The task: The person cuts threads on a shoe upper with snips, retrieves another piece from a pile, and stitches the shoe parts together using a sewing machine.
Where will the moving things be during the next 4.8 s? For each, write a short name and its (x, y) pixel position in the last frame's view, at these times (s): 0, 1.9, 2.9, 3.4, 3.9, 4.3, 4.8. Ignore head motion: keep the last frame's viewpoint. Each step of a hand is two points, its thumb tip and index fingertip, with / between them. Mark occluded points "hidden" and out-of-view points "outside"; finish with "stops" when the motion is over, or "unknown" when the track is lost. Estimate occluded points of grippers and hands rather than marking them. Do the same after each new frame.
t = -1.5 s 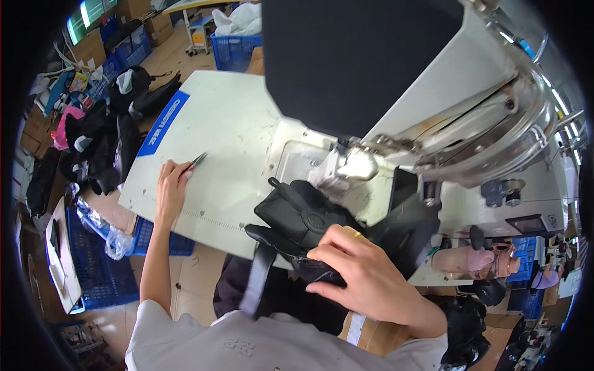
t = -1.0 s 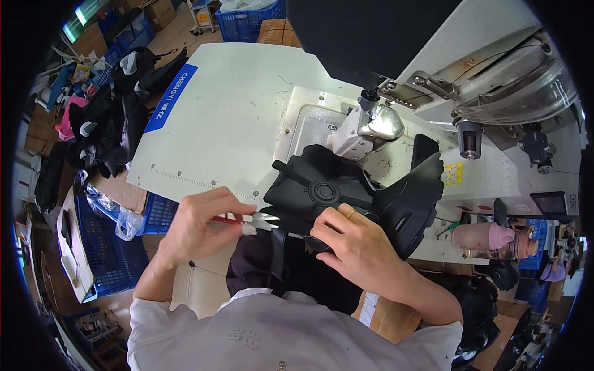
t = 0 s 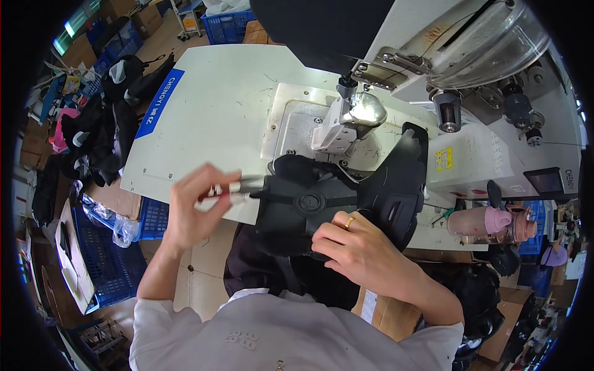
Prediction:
red thread snips: (232, 188) (251, 127) (224, 127) stops
black shoe upper with round dial: (334, 206) (520, 357) hidden hidden hidden hidden hidden
black shoe upper with white lining: (123, 130) (123, 130) (123, 130) (132, 139) (225, 169) (278, 207) (303, 208)
left hand: (231, 198)/(238, 181) (246, 139)/(258, 117) outside (110, 162)/(107, 179) (229, 265)/(221, 240) (268, 163)/(273, 118) (291, 159)/(310, 131)

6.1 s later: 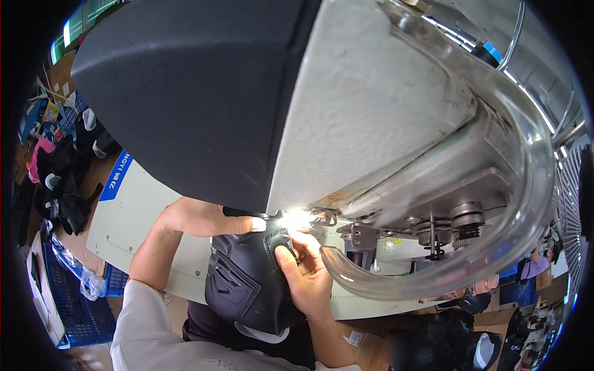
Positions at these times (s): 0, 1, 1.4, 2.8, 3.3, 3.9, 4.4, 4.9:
black shoe upper with white lining: (255, 278) (257, 269) (277, 274) (256, 263) (250, 259) (242, 252) (240, 249) (263, 260)
left hand: (252, 224)/(254, 204) (257, 210)/(262, 195) (255, 214)/(261, 200) (189, 291)/(194, 244) (260, 282)/(245, 230) (231, 261)/(236, 213) (229, 240)/(234, 211) (273, 289)/(257, 248)
right hand: (279, 256)/(286, 238) (293, 244)/(296, 245) (305, 246)/(312, 241) (299, 235)/(301, 245) (289, 258)/(296, 244) (271, 257)/(293, 237) (271, 248)/(291, 231) (306, 252)/(313, 236)

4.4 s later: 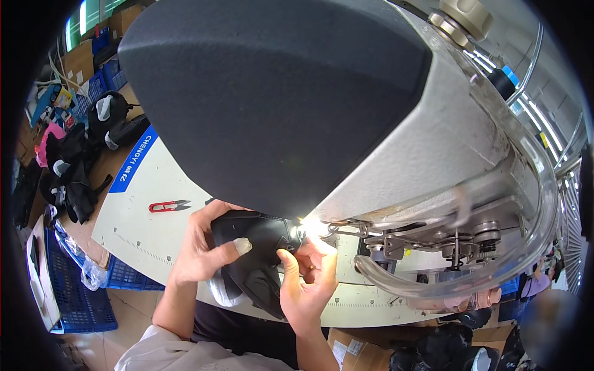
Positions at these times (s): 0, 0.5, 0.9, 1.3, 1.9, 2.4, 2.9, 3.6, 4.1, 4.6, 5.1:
black shoe upper with white lining: (255, 252) (277, 265) (281, 263) (271, 259) (259, 256) (250, 247) (243, 235) (245, 244) (238, 237) (272, 264) (274, 290)
left hand: (242, 243)/(249, 214) (285, 293)/(272, 252) (293, 290)/(280, 265) (275, 278)/(270, 253) (248, 238)/(258, 221) (249, 210)/(264, 186) (252, 216)/(261, 193) (256, 203)/(268, 197) (242, 190)/(257, 186) (264, 234)/(260, 208) (291, 241)/(290, 235)
right hand: (283, 253)/(305, 237) (317, 258)/(324, 243) (326, 258)/(329, 243) (313, 254)/(322, 238) (302, 252)/(316, 233) (296, 249)/(314, 231) (276, 255)/(290, 249) (278, 254)/(297, 263) (268, 252)/(287, 261) (297, 265)/(320, 279) (284, 263)/(309, 262)

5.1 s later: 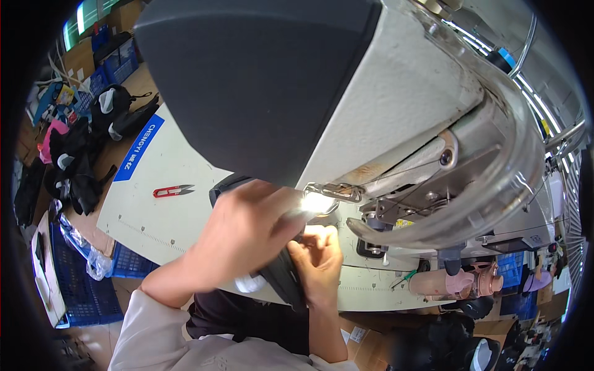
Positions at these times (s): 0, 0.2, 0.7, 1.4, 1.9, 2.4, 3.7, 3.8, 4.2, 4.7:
black shoe upper with white lining: (278, 269) (277, 258) (275, 257) (271, 247) (284, 254) (291, 253) (285, 245) (284, 244) (278, 238) (284, 242)
left hand: (296, 218)/(294, 211) (297, 219)/(281, 207) (293, 207)/(283, 193) (291, 188)/(295, 180) (294, 221)/(278, 215) (297, 222)/(281, 215) (288, 189)/(293, 182) (284, 186)/(291, 181) (280, 175)/(290, 173) (285, 192)/(287, 192)
right hand: (289, 244)/(314, 243) (292, 249)/(324, 251) (293, 250)/(321, 254) (298, 241)/(320, 247) (307, 257)/(288, 254) (291, 265)/(290, 258) (305, 240)/(302, 256) (305, 239)/(304, 256) (304, 230)/(301, 250) (304, 233)/(288, 235)

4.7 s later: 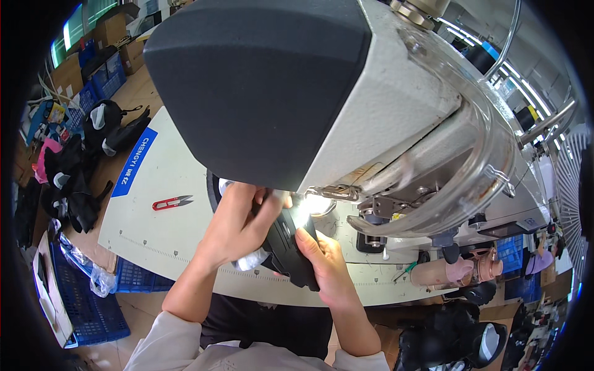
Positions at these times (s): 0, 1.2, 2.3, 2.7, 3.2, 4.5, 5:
black shoe upper with white lining: (280, 243) (238, 262) (262, 233) (260, 211) (255, 244) (258, 245) (258, 236)
left hand: (277, 194)/(279, 194) (159, 229)/(193, 231) (280, 142)/(289, 124) (272, 250)/(271, 243) (288, 215)/(267, 210) (287, 201)/(267, 215) (275, 196)/(266, 201)
right hand: (299, 233)/(284, 236) (240, 266)/(262, 267) (297, 223)/(301, 226) (282, 233)/(291, 239) (276, 233)/(287, 236) (291, 228)/(294, 226) (292, 224)/(298, 224)

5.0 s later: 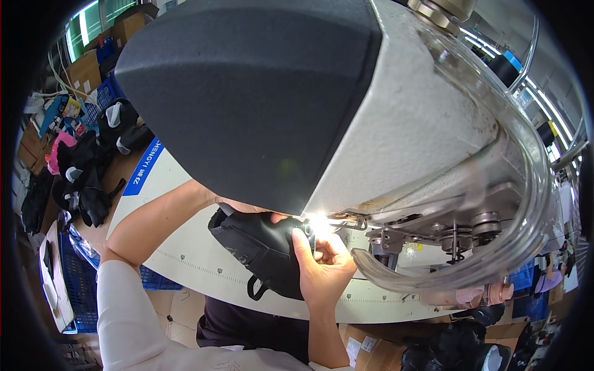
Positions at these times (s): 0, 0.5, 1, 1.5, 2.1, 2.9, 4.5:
black shoe upper with white lining: (265, 249) (283, 255) (276, 261) (274, 259) (273, 252) (281, 251) (286, 230)
left hand: (283, 211)/(274, 215) (260, 219)/(262, 208) (298, 233)/(268, 232) (291, 218)/(277, 220) (298, 216)/(292, 209) (284, 217)/(290, 207) (306, 275)/(315, 245)
right hand: (301, 238)/(308, 238) (303, 267)/(316, 267) (296, 269)/(312, 262) (296, 264)/(312, 255) (301, 254)/(324, 236) (312, 246)/(327, 223) (366, 215)/(353, 212)

